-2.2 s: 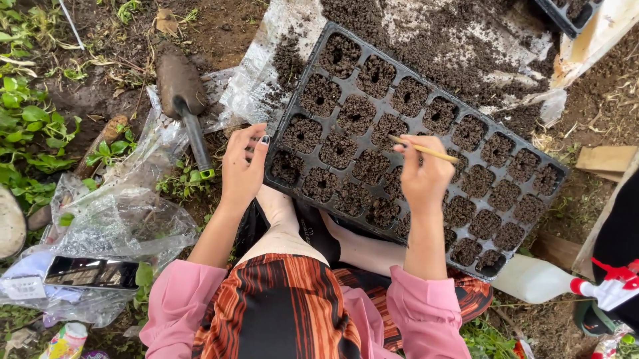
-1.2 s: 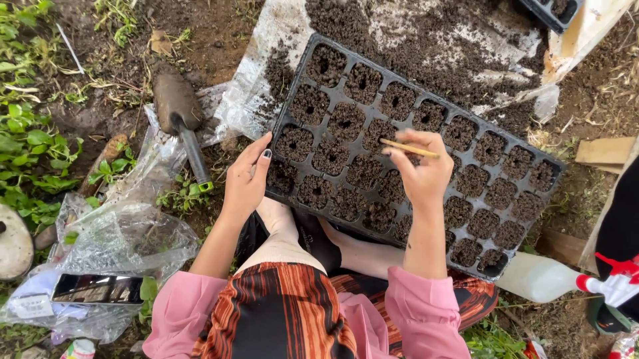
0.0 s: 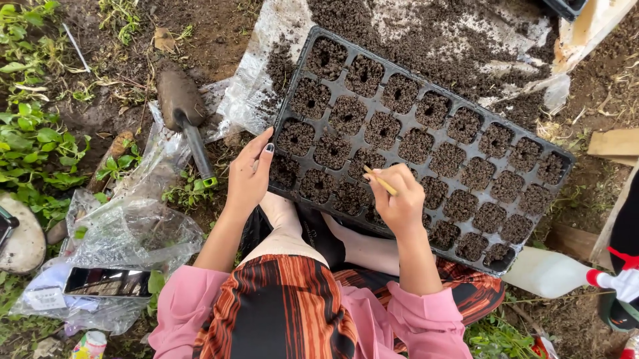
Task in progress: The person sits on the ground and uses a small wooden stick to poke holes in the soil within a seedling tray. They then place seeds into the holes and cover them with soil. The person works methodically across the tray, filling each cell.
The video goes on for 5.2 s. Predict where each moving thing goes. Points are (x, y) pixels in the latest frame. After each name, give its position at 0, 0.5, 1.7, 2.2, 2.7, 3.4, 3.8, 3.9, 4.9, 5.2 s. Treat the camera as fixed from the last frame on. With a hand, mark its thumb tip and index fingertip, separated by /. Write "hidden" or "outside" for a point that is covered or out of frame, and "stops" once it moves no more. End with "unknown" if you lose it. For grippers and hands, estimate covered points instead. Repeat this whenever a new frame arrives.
thin wooden stick: (380, 181) (382, 181) (371, 219) (374, 223) (436, 230) (441, 161) (443, 159) (443, 159) (450, 206) (425, 194)
right hand: (375, 172)/(376, 176) (378, 177)/(380, 171) (365, 213)/(362, 213) (362, 217)/(361, 210) (409, 214)/(404, 216) (434, 151)/(428, 152) (431, 157)/(429, 146) (432, 153)/(433, 151) (443, 198)/(433, 198) (412, 180)/(409, 184)

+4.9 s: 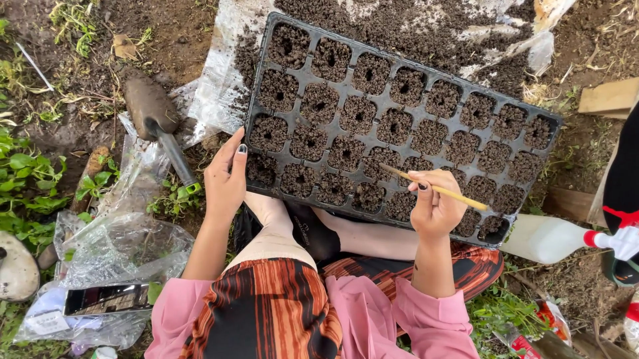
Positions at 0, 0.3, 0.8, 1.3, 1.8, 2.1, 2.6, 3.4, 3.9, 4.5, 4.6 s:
thin wooden stick: (433, 186) (408, 177) (407, 177) (452, 202) (419, 216) (388, 213) (388, 214) (491, 169) (449, 153) (464, 152) (459, 154)
right hand: (425, 179)/(416, 180) (394, 164)/(392, 168) (398, 171)/(400, 172) (436, 194)/(430, 193) (408, 209)/(403, 211) (372, 203)/(376, 206) (380, 209)/(382, 202) (482, 158)/(476, 156) (439, 142)/(442, 146) (449, 149)/(457, 136) (452, 150)/(451, 138)

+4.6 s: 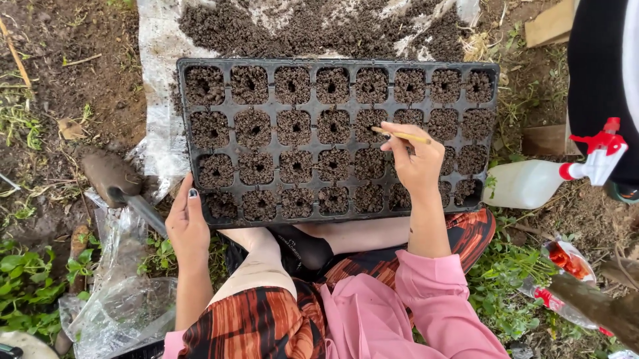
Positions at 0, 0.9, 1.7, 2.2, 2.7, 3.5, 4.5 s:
thin wooden stick: (400, 135) (424, 181) (395, 184) (432, 183) (423, 219) (385, 217) (463, 137)
right hand: (394, 132)/(387, 122) (414, 175)/(408, 175) (379, 176)/(380, 174) (416, 180)/(415, 177) (410, 211)/(411, 212) (374, 209)/(376, 206) (452, 129)/(447, 132)

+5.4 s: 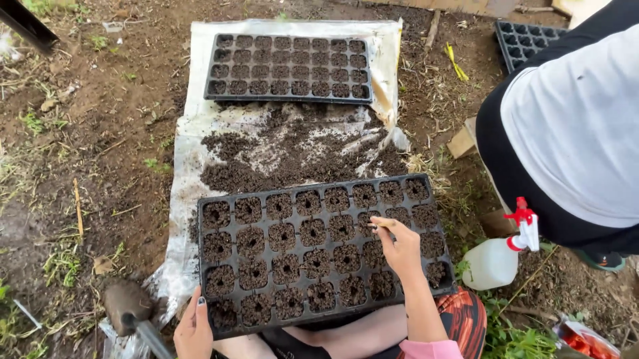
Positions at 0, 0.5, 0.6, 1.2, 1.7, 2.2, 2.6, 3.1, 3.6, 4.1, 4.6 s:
thin wooden stick: (381, 226) (383, 225) (384, 226) (384, 225) (428, 257) (405, 263) (403, 264) (405, 262) (439, 303) (411, 300) (409, 306)
right hand: (379, 227)/(373, 217) (381, 228)/(379, 214) (380, 228)/(378, 223) (379, 233)/(381, 214) (426, 254)/(420, 253) (400, 259)/(396, 260) (396, 263)/(392, 256) (397, 260)/(396, 259) (443, 298)/(435, 300) (403, 292)/(402, 299) (396, 298)/(400, 294)

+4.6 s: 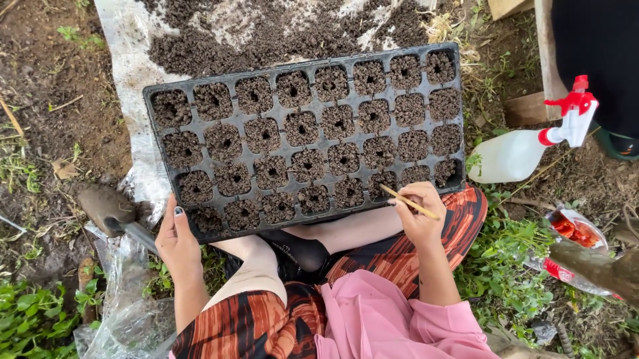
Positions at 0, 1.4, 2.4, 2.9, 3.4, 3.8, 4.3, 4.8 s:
thin wooden stick: (409, 202) (443, 115) (487, 169) (447, 162) (448, 160) (470, 171) (461, 200) (442, 198)
right hand: (396, 195)/(401, 191) (430, 112)/(441, 107) (495, 162)/(487, 164) (431, 148)/(434, 157) (431, 155)/(442, 151) (459, 163)/(455, 165) (456, 192)/(448, 197) (435, 191)/(435, 182)

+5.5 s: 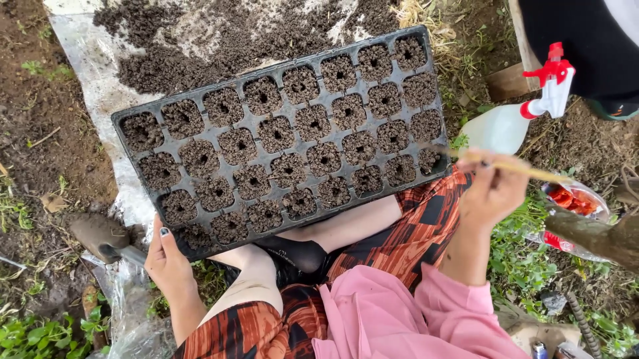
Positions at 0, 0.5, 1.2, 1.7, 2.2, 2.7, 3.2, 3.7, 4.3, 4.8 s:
thin wooden stick: (496, 164) (467, 108) (454, 93) (504, 116) (461, 139) (461, 132) (502, 149) (481, 174) (460, 167) (542, 216)
left hand: (164, 234)/(154, 217) (165, 234)/(158, 217) (166, 232)/(155, 215) (165, 233)/(154, 218) (165, 233)/(153, 216) (164, 233)/(153, 217) (165, 234)/(153, 217) (165, 233)/(174, 231) (164, 232)/(153, 216) (166, 232)/(153, 216)
right hand: (478, 153)/(470, 150) (466, 103)/(461, 98) (440, 90)/(446, 89) (501, 109)/(497, 108) (454, 131)/(452, 133) (451, 128)/(453, 130) (491, 137)/(489, 137) (477, 166)/(475, 166) (450, 169)/(465, 157) (517, 204)/(512, 200)

